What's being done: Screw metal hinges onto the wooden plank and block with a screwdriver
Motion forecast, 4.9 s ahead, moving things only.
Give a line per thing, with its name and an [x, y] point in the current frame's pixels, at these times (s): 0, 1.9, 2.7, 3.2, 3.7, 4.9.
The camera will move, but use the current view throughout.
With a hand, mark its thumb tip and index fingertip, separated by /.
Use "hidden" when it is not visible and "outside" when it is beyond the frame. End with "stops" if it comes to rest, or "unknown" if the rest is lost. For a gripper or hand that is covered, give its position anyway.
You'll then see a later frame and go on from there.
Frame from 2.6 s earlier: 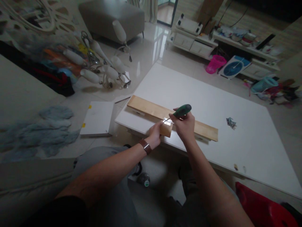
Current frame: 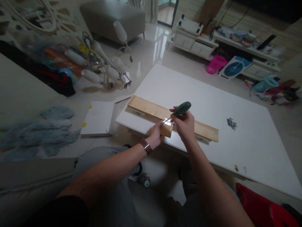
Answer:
left hand: [163, 122]/[163, 123] [163, 122]/[163, 123] [164, 125]/[160, 124] [164, 131]/[157, 130] [170, 132]/[159, 130] [171, 133]/[164, 131]
right hand: [171, 115]/[173, 108] [169, 116]/[172, 109] [167, 117]/[168, 113] [169, 118]/[169, 114] [170, 117]/[173, 113] [167, 117]/[171, 111]

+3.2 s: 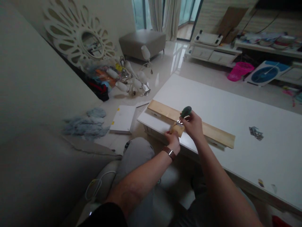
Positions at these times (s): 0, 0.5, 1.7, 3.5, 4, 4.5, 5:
left hand: [176, 131]/[170, 130] [182, 133]/[172, 131] [183, 134]/[177, 132] [180, 122]/[182, 125] stops

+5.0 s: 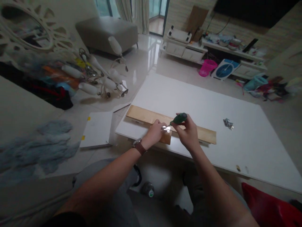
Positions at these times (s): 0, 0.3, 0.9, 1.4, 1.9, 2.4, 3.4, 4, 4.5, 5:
left hand: [166, 129]/[167, 129] [163, 128]/[166, 129] [161, 130]/[163, 129] [161, 130]/[164, 129] [160, 132]/[164, 128] [161, 131]/[164, 127] [159, 132]/[162, 128] stops
right hand: [172, 122]/[175, 116] [167, 121]/[172, 121] [167, 124]/[170, 122] [168, 125]/[172, 121] [169, 124]/[170, 120] [167, 123]/[171, 122] [168, 122]/[172, 120] stops

